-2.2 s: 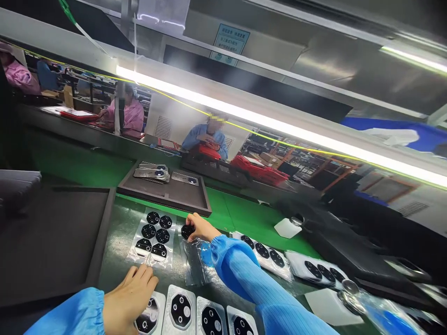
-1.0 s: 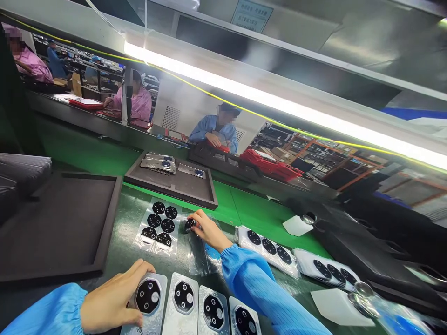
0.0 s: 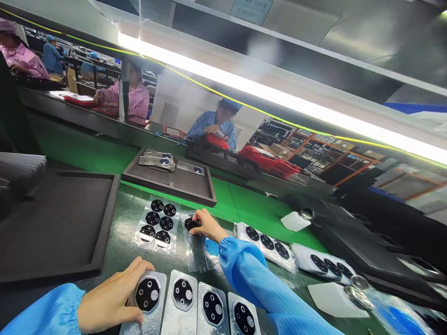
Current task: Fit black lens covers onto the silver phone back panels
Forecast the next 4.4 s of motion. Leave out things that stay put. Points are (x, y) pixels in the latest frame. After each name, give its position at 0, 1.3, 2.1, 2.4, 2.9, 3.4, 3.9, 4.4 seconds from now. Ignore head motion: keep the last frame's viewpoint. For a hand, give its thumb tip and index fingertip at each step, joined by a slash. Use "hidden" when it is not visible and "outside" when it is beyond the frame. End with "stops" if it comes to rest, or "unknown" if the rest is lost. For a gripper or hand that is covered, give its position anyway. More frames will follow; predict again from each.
silver phone back panel: (145, 306) (150, 321) (200, 292) (199, 289) (199, 289) (198, 290) stops
black lens cover: (191, 224) (199, 225) (238, 272) (235, 273) stops
left hand: (139, 316)/(154, 282) (146, 323)/(155, 263) (196, 281)/(198, 263) (195, 279)/(197, 261) (196, 275)/(197, 260) (194, 275)/(196, 259) (195, 275)/(197, 259) (198, 278)/(199, 261)
right hand: (189, 222)/(191, 217) (199, 232)/(196, 220) (239, 280)/(240, 263) (235, 279)/(237, 263) (235, 280)/(236, 263) (234, 279)/(236, 263) (233, 280)/(235, 264) (231, 281)/(232, 263)

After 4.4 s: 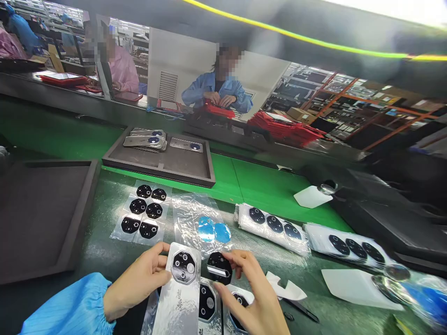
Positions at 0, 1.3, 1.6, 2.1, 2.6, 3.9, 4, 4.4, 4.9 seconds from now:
silver phone back panel: (180, 292) (177, 298) (177, 300) (172, 304) (166, 308) (167, 309) (166, 309) (165, 303) (163, 307)
black lens cover: (219, 269) (186, 272) (185, 273) (183, 274) (182, 277) (178, 278) (177, 275) (176, 269) (176, 272)
left hand: (177, 278)/(183, 255) (176, 284)/(183, 264) (176, 283)/(184, 263) (175, 271)/(184, 257) (176, 270)/(181, 255) (176, 272)/(181, 260) (175, 269)/(179, 257) (179, 267)/(179, 255) (182, 286)/(179, 260)
right hand: (218, 277)/(220, 257) (192, 287)/(186, 263) (192, 287)/(186, 262) (182, 288)/(184, 262) (176, 290)/(184, 266) (173, 295)/(183, 264) (183, 279)/(184, 257) (191, 270)/(185, 251) (191, 270)/(184, 255)

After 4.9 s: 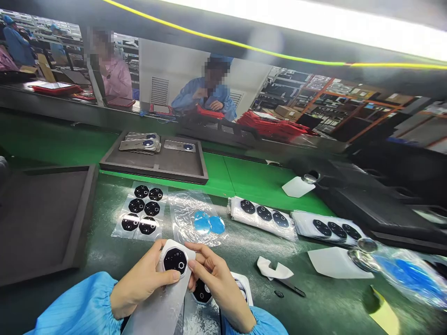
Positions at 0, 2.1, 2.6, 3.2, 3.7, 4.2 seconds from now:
silver phone back panel: (165, 292) (44, 168) (13, 176) stops
black lens cover: (175, 262) (59, 166) (40, 171) stops
silver phone back panel: (203, 309) (203, 309) (203, 309) (203, 309) (162, 298) (155, 301)
left hand: (181, 272)/(178, 251) (63, 167)/(59, 159) (105, 204)/(106, 193) (163, 329)/(167, 264) (158, 327)/(159, 282) (146, 328)/(161, 278)
right hand: (188, 257)/(183, 247) (241, 316)/(229, 305) (211, 245)/(208, 242) (146, 209)/(148, 201) (146, 210)/(148, 201) (152, 219)/(145, 207)

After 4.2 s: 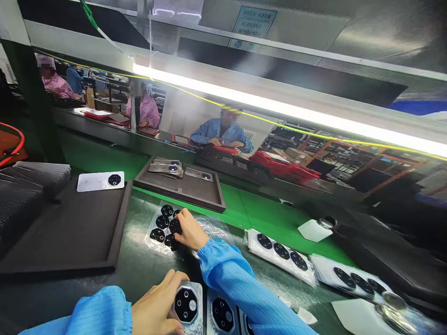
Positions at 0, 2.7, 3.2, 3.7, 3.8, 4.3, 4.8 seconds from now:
silver phone back panel: (186, 311) hidden hidden (208, 314) (210, 316) (212, 322) (211, 324)
black lens cover: (175, 226) hidden hidden hidden (249, 311) (245, 300) (245, 297)
large black foam tray: (70, 224) (54, 226) (80, 209) stops
left hand: outside/(191, 291) (110, 239)/(102, 240) (188, 294)/(189, 273) (206, 306)/(206, 272) (208, 308)/(208, 277) (212, 307)/(211, 284) (210, 307)/(210, 282)

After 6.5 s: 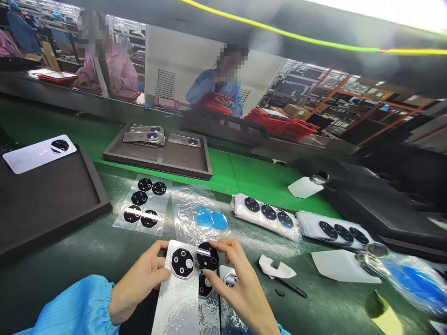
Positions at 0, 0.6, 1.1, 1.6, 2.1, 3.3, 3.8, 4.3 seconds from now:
silver phone back panel: (178, 290) (178, 292) (177, 294) (177, 295) (177, 296) (177, 297) (176, 304) (177, 300)
black lens cover: (208, 257) (197, 259) (185, 267) (185, 267) (185, 268) (184, 270) (180, 276) (188, 272)
left hand: (180, 271)/(180, 249) (181, 275)/(181, 250) (180, 279)/(182, 253) (179, 279)/(182, 253) (178, 281)/(182, 252) (179, 281)/(182, 255) (179, 282)/(185, 259) (182, 281)/(184, 254)
right hand: (211, 265)/(209, 245) (201, 270)/(197, 248) (193, 282)/(183, 256) (193, 282)/(183, 258) (193, 282)/(182, 258) (190, 282)/(182, 257) (189, 287)/(177, 261) (196, 284)/(189, 262)

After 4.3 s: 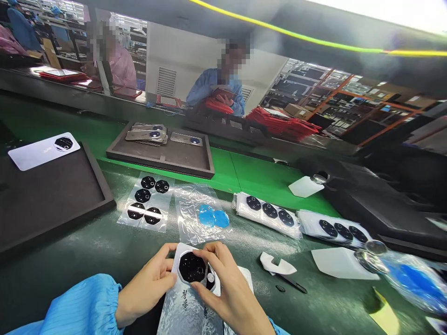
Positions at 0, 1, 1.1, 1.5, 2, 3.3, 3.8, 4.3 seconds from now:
silver phone back panel: (182, 294) (182, 294) (182, 294) (183, 295) (174, 297) (170, 298) (171, 295) (167, 298)
black lens cover: (192, 267) (191, 267) (191, 267) (190, 267) (184, 268) (182, 266) (180, 262) (179, 264)
left hand: (187, 275)/(188, 250) (185, 278)/(188, 252) (185, 277)/(187, 252) (184, 274)/(187, 251) (178, 259)/(183, 251) (177, 255)/(180, 247) (176, 250)/(179, 244) (188, 275)/(183, 250)
right hand: (200, 279)/(193, 258) (199, 280)/(190, 257) (199, 281)/(189, 258) (197, 281)/(188, 256) (190, 280)/(183, 254) (179, 277)/(183, 244) (196, 259)/(191, 245) (195, 259)/(193, 248)

